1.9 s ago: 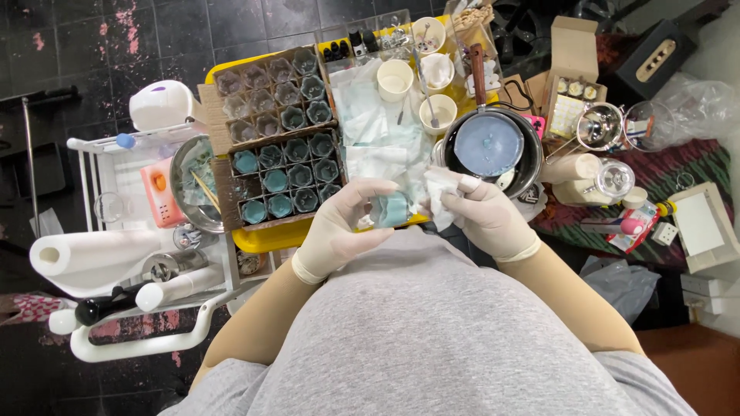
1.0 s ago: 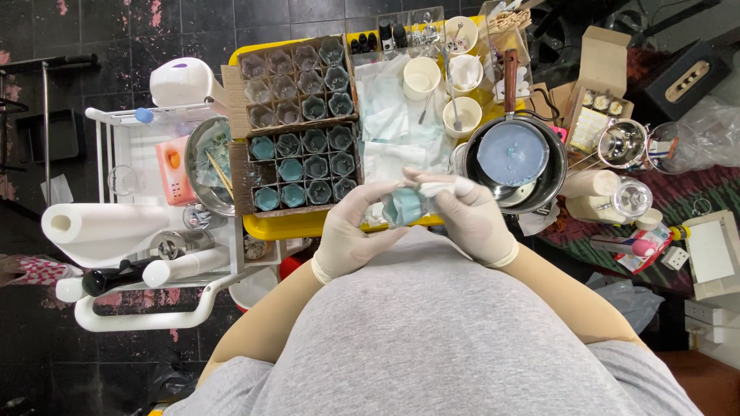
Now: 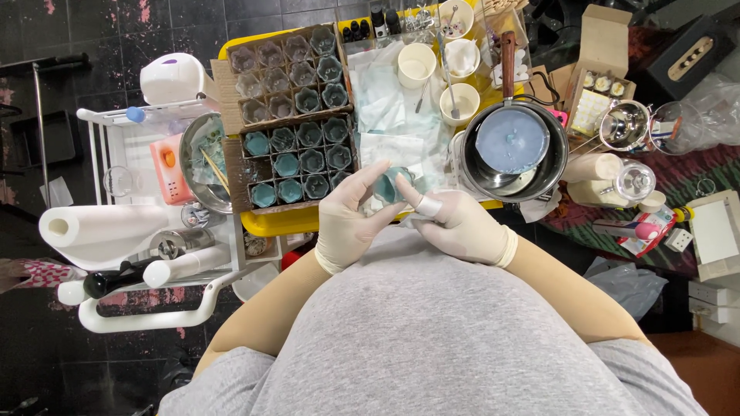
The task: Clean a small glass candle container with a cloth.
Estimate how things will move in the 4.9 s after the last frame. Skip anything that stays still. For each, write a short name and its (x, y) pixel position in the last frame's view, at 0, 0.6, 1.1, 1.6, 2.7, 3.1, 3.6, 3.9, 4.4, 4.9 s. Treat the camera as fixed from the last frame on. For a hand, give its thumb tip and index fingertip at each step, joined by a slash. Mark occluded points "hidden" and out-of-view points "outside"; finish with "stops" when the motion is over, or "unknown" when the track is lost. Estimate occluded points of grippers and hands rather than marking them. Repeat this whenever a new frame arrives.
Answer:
small glass candle container with teal wax: (394, 185) (395, 187) (400, 189) (419, 180) (424, 191) (426, 193) (428, 190) (425, 183) (413, 184) (416, 179)
white wiping cloth: (419, 216) (420, 222) (445, 236) (511, 218) (527, 214) (532, 212) (536, 217) (468, 231) (440, 223) (449, 227)
left hand: (402, 206)/(386, 163) (403, 207)/(390, 165) (407, 208)/(397, 166) (421, 201)/(414, 159) (424, 207)/(424, 167) (426, 210)/(425, 169) (424, 212)/(425, 164) (428, 208)/(424, 156) (424, 204)/(417, 155) (428, 199)/(418, 153)
right hand: (416, 225)/(394, 175) (421, 220)/(394, 182) (422, 220)/(400, 184) (524, 214)/(491, 173) (534, 210)/(521, 159) (534, 212)/(523, 170) (543, 215)/(529, 175) (468, 227)/(452, 168) (442, 227)/(423, 167) (448, 226)/(432, 176)

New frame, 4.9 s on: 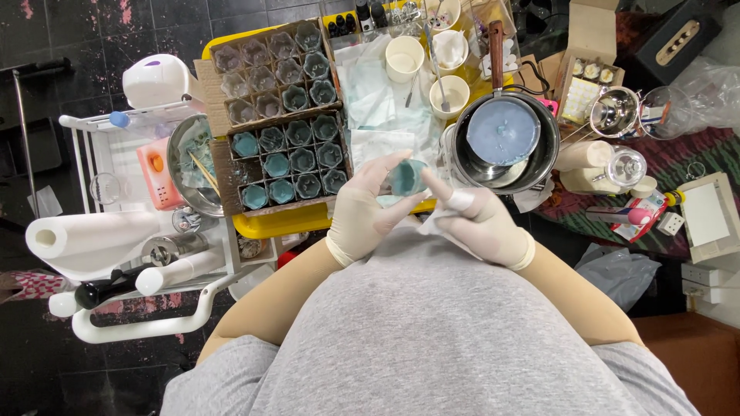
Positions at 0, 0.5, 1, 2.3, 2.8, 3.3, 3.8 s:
small glass candle container with teal wax: (406, 178) (404, 176) (403, 181) (408, 192) (413, 198) (414, 198) (418, 207)
white wiping cloth: (441, 225) (430, 221) (444, 228) (532, 201) (526, 204) (536, 204) (451, 194)
left hand: (419, 198)/(407, 152) (417, 197)/(380, 131) (412, 201)/(389, 139) (412, 212)/(411, 165) (419, 219)/(422, 172) (416, 220)/(421, 175) (415, 229)/(426, 209)
right hand: (440, 225)/(422, 175) (432, 225)/(412, 163) (444, 226)/(419, 179) (526, 192)/(517, 165) (504, 225)/(529, 144) (520, 207)/(540, 153) (457, 182)/(444, 157)

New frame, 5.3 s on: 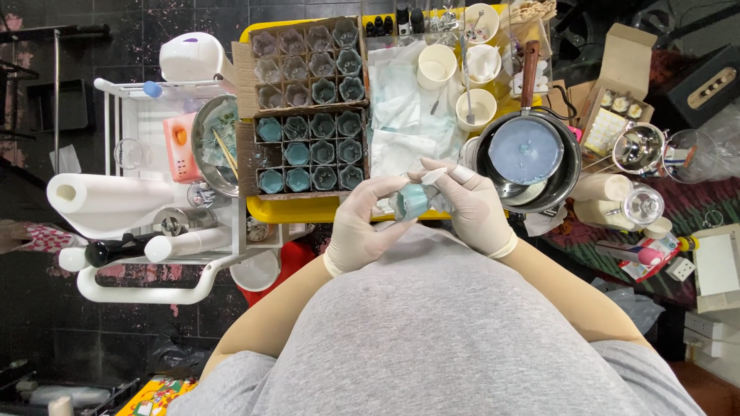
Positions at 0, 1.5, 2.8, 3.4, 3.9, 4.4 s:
small glass candle container with teal wax: (410, 201) (254, 154) stops
white wiping cloth: (432, 179) (396, 196) (402, 188) (407, 198) (399, 200) (397, 202)
left hand: (413, 221)/(402, 185) (253, 168)/(231, 156) (295, 196)/(267, 186) (290, 192)/(266, 182) (281, 194)/(254, 183) (274, 194)/(248, 184)
right hand: (440, 172)/(420, 161) (392, 192)/(384, 203) (395, 189)/(394, 202) (398, 188)/(391, 203) stops

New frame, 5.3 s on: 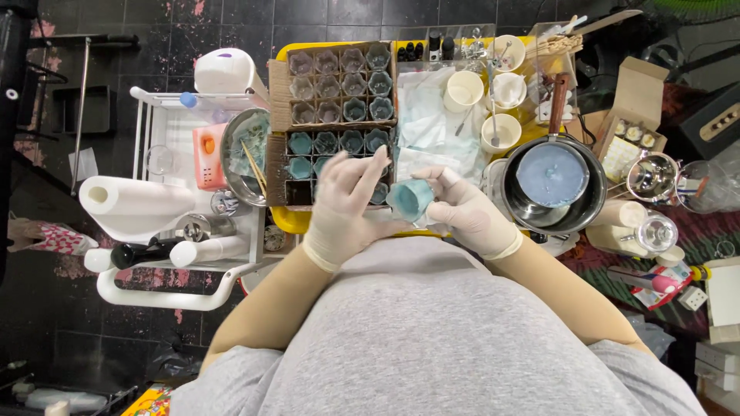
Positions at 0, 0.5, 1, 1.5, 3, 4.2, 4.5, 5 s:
small glass candle container with teal wax: (409, 199) (463, 190) (511, 186) (523, 188) (542, 192) (559, 189) (545, 189) (535, 187)
white wiping cloth: (434, 215) (460, 235) (473, 259) (486, 259) (570, 233) (493, 239) (489, 241) (504, 268)
left hand: (411, 224)/(397, 162) (444, 222)/(432, 163) (466, 217)/(457, 163) (474, 217)/(465, 164) (470, 221)/(466, 178) (486, 212)/(477, 174) (487, 212)/(478, 176) (472, 215)/(473, 177)
right hand: (425, 209)/(410, 179) (462, 239)/(451, 177) (470, 244)/(464, 178) (476, 232)/(470, 181) (575, 230)/(579, 190) (479, 244)/(491, 180) (474, 243)/(485, 184) (490, 245)/(489, 190)

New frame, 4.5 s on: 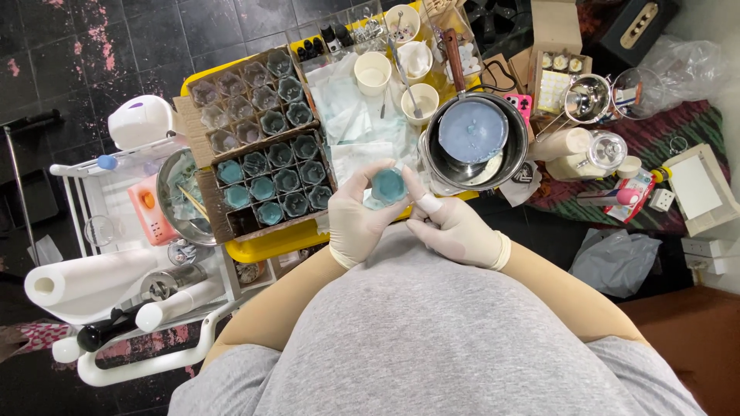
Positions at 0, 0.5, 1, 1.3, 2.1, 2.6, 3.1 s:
small glass candle container with teal wax: (387, 185) (381, 185) (396, 181) (406, 192) (399, 190) (397, 177) (401, 180)
white wiping cloth: (425, 222) (448, 244) (451, 242) (452, 241) (452, 239) (451, 245) (450, 247)
left hand: (411, 197)/(392, 163) (394, 205)/(391, 164) (408, 203)/(391, 145) (416, 217)/(405, 156) (418, 207)/(399, 153) (414, 196)/(392, 149) (415, 195)/(399, 157)
right hand: (413, 228)/(404, 168) (427, 226)/(413, 171) (430, 222)/(419, 167) (429, 217)/(413, 173) (437, 218)/(423, 175) (433, 225)/(411, 173) (430, 228)/(409, 183)

